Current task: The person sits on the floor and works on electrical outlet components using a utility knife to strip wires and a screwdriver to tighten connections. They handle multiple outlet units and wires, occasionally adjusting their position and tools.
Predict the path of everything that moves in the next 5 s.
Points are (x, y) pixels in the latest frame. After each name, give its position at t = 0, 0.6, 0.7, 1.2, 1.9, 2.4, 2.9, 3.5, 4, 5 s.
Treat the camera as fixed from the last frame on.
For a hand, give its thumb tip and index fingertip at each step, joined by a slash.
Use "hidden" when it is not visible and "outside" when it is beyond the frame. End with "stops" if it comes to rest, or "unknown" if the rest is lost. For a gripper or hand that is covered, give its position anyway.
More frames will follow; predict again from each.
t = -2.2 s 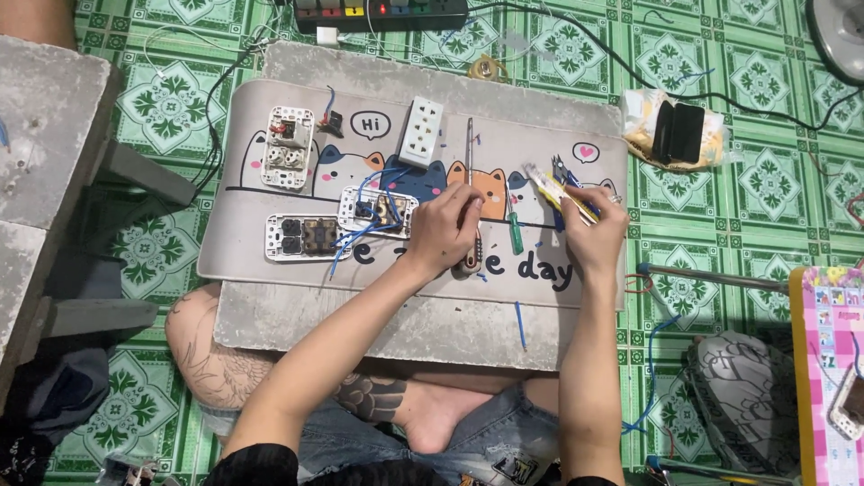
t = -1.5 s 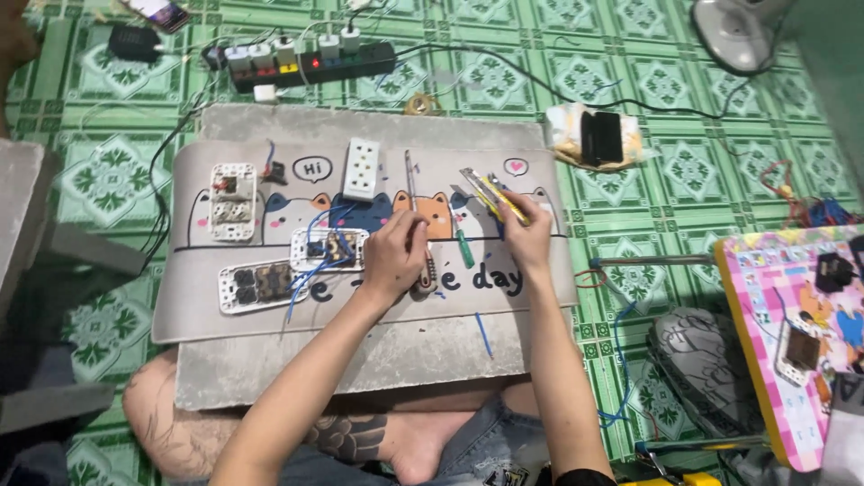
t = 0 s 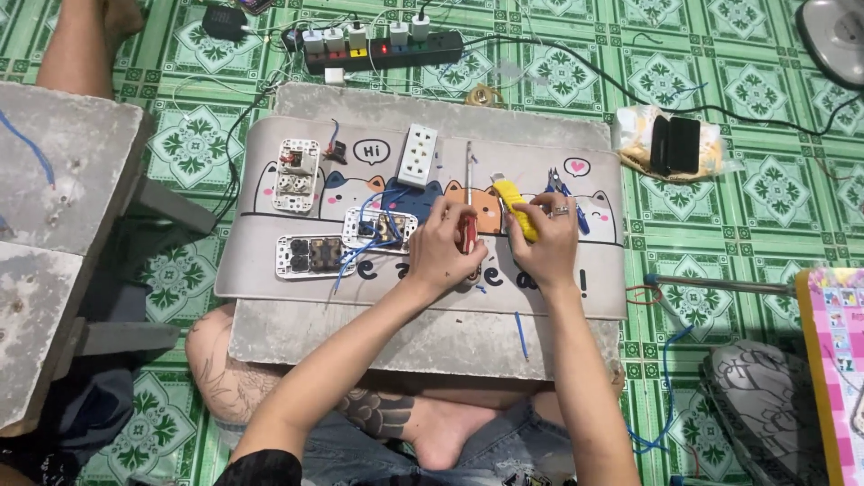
long screwdriver with red striped handle: (468, 211) (474, 213) (477, 214) (478, 211) (475, 223) (475, 223) (475, 223) (475, 223) (472, 220) (440, 209)
left hand: (482, 244)/(474, 217) (477, 234)/(476, 216) (477, 229)/(477, 217) (502, 255)/(497, 248) (350, 319)/(353, 309) (379, 324)/(378, 324) (400, 318)/(400, 324) (446, 283)/(463, 250) (450, 282)/(479, 268) (447, 256)/(444, 263)
right hand: (508, 215)/(515, 209) (537, 208)/(533, 211) (548, 203)/(545, 206) (521, 208)/(520, 213) (539, 205)/(535, 206) stops

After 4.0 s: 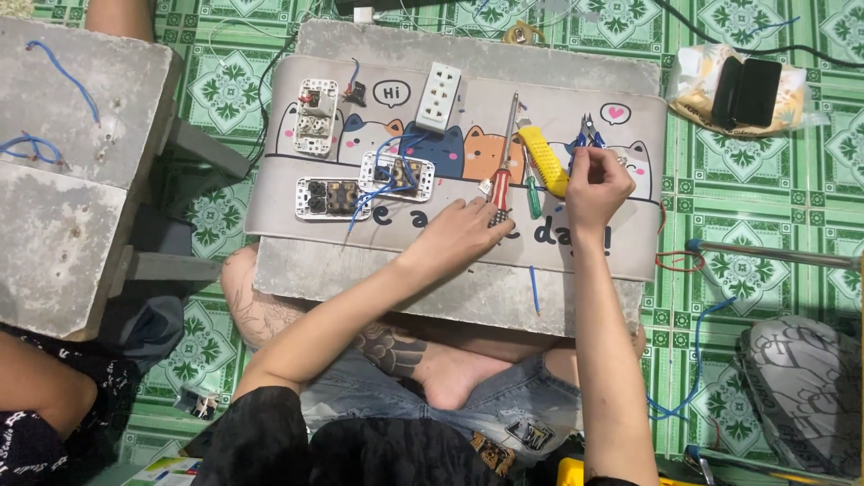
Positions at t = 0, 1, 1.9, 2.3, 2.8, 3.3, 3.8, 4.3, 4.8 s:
long screwdriver with red striped handle: (505, 166) (470, 152) (469, 153) (468, 155) (468, 154) (478, 154) (473, 156) (471, 156) (499, 156)
left hand: (478, 229)/(509, 217) (475, 202)/(471, 208) (471, 201)/(476, 205) (477, 202)/(479, 204) (478, 212)/(476, 210) (474, 208)/(478, 212) (464, 211)/(482, 215) (466, 212)/(480, 215) (498, 201)/(506, 208)

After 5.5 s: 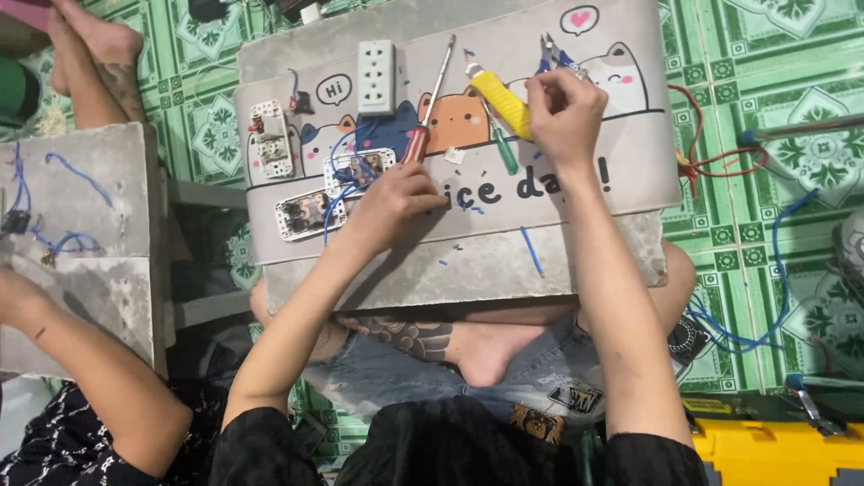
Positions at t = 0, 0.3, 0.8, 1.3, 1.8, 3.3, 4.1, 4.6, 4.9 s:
left hand: (432, 209)/(445, 201) (450, 205)/(453, 196) (459, 210)/(456, 204) (473, 202)/(472, 199) (478, 214)/(474, 210) (575, 268)/(592, 254) (425, 254)/(425, 250) (412, 220)/(412, 211) (423, 208)/(424, 212)
right hand: (534, 82)/(529, 90) (530, 84)/(526, 94) (529, 87)/(524, 94) (531, 86)/(526, 93) (531, 87)/(526, 93) (534, 101)/(529, 105) (517, 99)/(511, 102) (514, 93)/(508, 97) (517, 91)/(508, 97)

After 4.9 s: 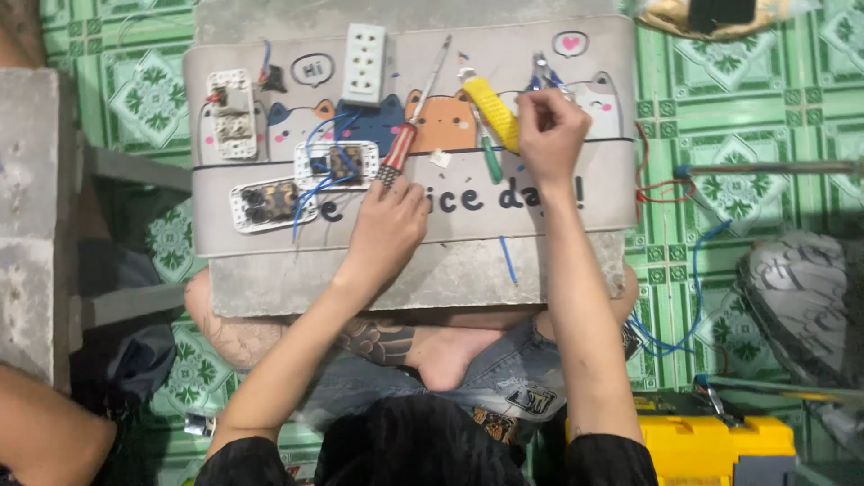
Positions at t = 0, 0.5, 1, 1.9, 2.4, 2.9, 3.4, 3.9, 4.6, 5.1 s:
yellow utility knife: (493, 112) (493, 112) (493, 112) (504, 96) stops
left hand: (420, 203)/(420, 207) (652, 279)/(665, 270) (661, 221)/(683, 226) (495, 161)/(494, 155) (511, 176)/(511, 175) (523, 175)/(519, 174) (518, 174)/(522, 177) (648, 222)/(669, 228) (438, 54)/(448, 40) (455, 67)/(452, 61)
right hand: (524, 99)/(516, 103) (537, 110)/(535, 117) (530, 101)/(526, 108) (514, 116)/(523, 107) (566, 90)/(561, 81) (589, 87)/(585, 75) (601, 88)/(598, 77) (580, 87)/(580, 77) (586, 93)/(584, 85) (591, 95)/(587, 84)

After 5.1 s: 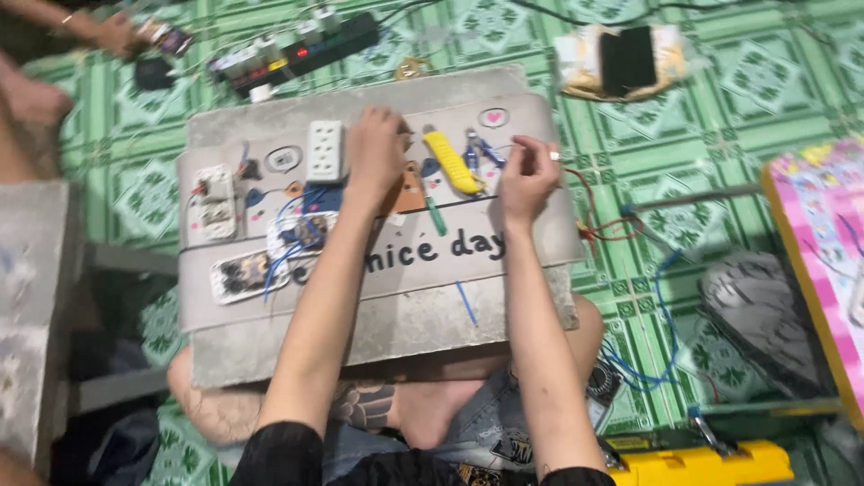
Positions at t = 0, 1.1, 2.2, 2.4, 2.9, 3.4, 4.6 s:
left hand: (406, 138)/(403, 133) (627, 275)/(629, 267) (346, 136)/(343, 138) (344, 149)/(346, 148) (353, 146)/(353, 145) (549, 215)/(550, 226) (342, 316)/(346, 306)
right hand: (518, 149)/(512, 140) (535, 155)/(535, 145) (515, 152)/(505, 143) (515, 154)/(504, 144) (516, 153)/(506, 143) (518, 151)/(508, 142) (425, 190)/(430, 191)

